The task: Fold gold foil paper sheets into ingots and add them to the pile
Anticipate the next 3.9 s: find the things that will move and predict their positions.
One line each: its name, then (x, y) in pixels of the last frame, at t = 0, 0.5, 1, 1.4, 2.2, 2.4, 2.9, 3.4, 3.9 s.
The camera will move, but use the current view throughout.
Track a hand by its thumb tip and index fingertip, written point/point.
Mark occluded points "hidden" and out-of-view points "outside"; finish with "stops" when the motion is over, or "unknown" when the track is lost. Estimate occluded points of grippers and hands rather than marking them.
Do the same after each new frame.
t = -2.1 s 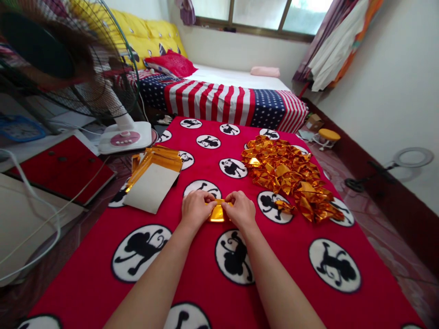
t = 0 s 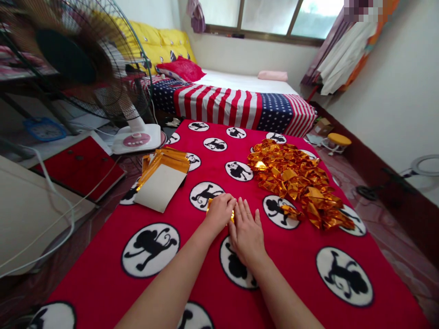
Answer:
gold foil paper sheet: (229, 214) (223, 213) (224, 213) (224, 215) (225, 223) (226, 230) (231, 221) (234, 221) (231, 219)
left hand: (234, 199)/(235, 207) (217, 201)/(217, 201) (218, 202)/(212, 199) (219, 204)/(212, 204) (224, 209)/(226, 209) (229, 214)/(232, 216) (214, 202)/(218, 204) (234, 212)/(230, 207) (225, 206)/(229, 205)
right hand: (232, 220)/(234, 203) (224, 219)/(228, 201) (238, 215)/(239, 201) (236, 212)/(242, 199) (240, 211)/(238, 218) (237, 213)/(235, 219) (249, 209)/(244, 214) (248, 210)/(246, 213) (243, 211)/(246, 205)

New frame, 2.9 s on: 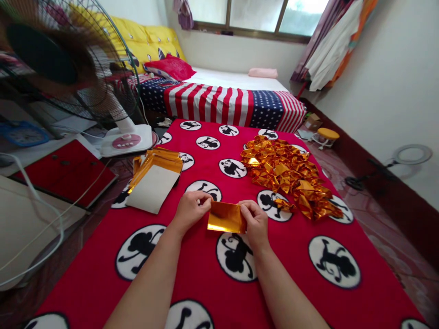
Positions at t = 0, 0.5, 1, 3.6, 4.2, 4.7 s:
gold foil paper sheet: (226, 218) (229, 217) (226, 215) (225, 199) (226, 202) (232, 199)
left hand: (209, 199)/(212, 202) (229, 208)/(225, 204) (219, 203)/(224, 202) (214, 194)/(212, 188) (212, 195)/(212, 193) (219, 196)/(215, 187)
right hand: (243, 204)/(239, 210) (242, 205)/(240, 208) (238, 207)/(241, 201) (262, 215)/(275, 202) (241, 206)/(235, 203) (244, 207)/(239, 202)

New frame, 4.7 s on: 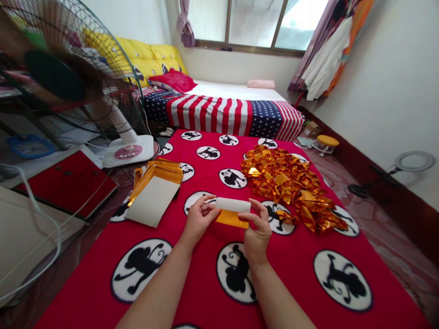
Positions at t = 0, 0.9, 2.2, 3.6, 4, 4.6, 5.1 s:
gold foil paper sheet: (232, 211) (235, 199) (225, 218) (225, 214) stops
left hand: (220, 209)/(215, 198) (223, 212)/(214, 192) (217, 208)/(213, 196) (223, 227)/(227, 222) (220, 216)/(222, 217) (217, 215)/(219, 217) (215, 214)/(216, 217)
right hand: (245, 220)/(239, 215) (238, 214)/(240, 201) (245, 210)/(247, 210) (239, 224)/(234, 225) (237, 216)/(236, 223) (238, 217)/(238, 222) (240, 216)/(240, 221)

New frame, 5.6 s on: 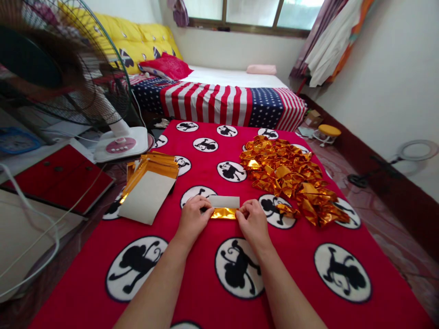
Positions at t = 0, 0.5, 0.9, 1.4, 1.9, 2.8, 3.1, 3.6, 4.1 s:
left hand: (212, 207)/(213, 210) (211, 206)/(210, 210) (209, 205)/(210, 209) (210, 205)/(210, 209) (210, 206)/(212, 206) (221, 214)/(214, 208) (216, 215)/(210, 208) (212, 212)/(211, 210) (210, 207)/(211, 209)
right hand: (240, 211)/(239, 215) (241, 212)/(240, 216) (241, 210)/(240, 216) (241, 211)/(241, 216) (241, 212)/(241, 214) (230, 213)/(235, 211) (231, 214)/(237, 210) (237, 214)/(238, 217) (238, 214)/(238, 218)

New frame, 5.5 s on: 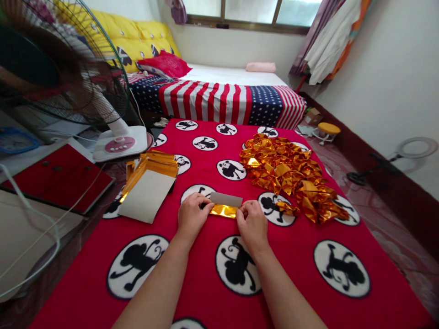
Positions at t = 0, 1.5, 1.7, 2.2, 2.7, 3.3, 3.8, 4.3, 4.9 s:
left hand: (211, 203)/(211, 204) (222, 208)/(221, 205) (219, 209)/(221, 204) (224, 211)/(221, 204) (208, 208)/(219, 204) (218, 209)/(219, 204) (218, 210)/(219, 204) (215, 208)/(219, 203) (252, 221)/(254, 199)
right hand: (242, 210)/(241, 215) (229, 210)/(235, 209) (231, 212)/(235, 209) (240, 215)/(235, 210) (230, 210)/(234, 209) (240, 216)/(235, 210) (235, 218)/(227, 209) (217, 238)/(227, 210) (227, 238)/(229, 213)

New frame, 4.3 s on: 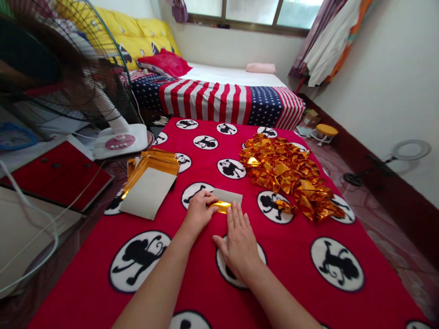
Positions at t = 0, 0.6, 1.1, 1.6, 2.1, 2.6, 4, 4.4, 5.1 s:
gold foil paper sheet: (225, 202) (222, 201) (226, 203) (227, 203) (227, 203) (228, 203) (231, 187) (227, 187) (227, 182)
left hand: (216, 206)/(220, 200) (252, 217)/(254, 197) (221, 201)/(220, 184) (217, 200)/(219, 185) (221, 200)/(220, 185) (222, 200)/(220, 185) (220, 183)/(220, 189) (216, 183)/(216, 192) (214, 181)/(215, 187)
right hand: (217, 234)/(227, 208) (228, 234)/(230, 210) (227, 232)/(233, 210) (197, 224)/(216, 195) (230, 224)/(242, 202) (232, 222)/(243, 202) (236, 191)/(234, 190) (235, 188)/(237, 196) (215, 189)/(218, 200)

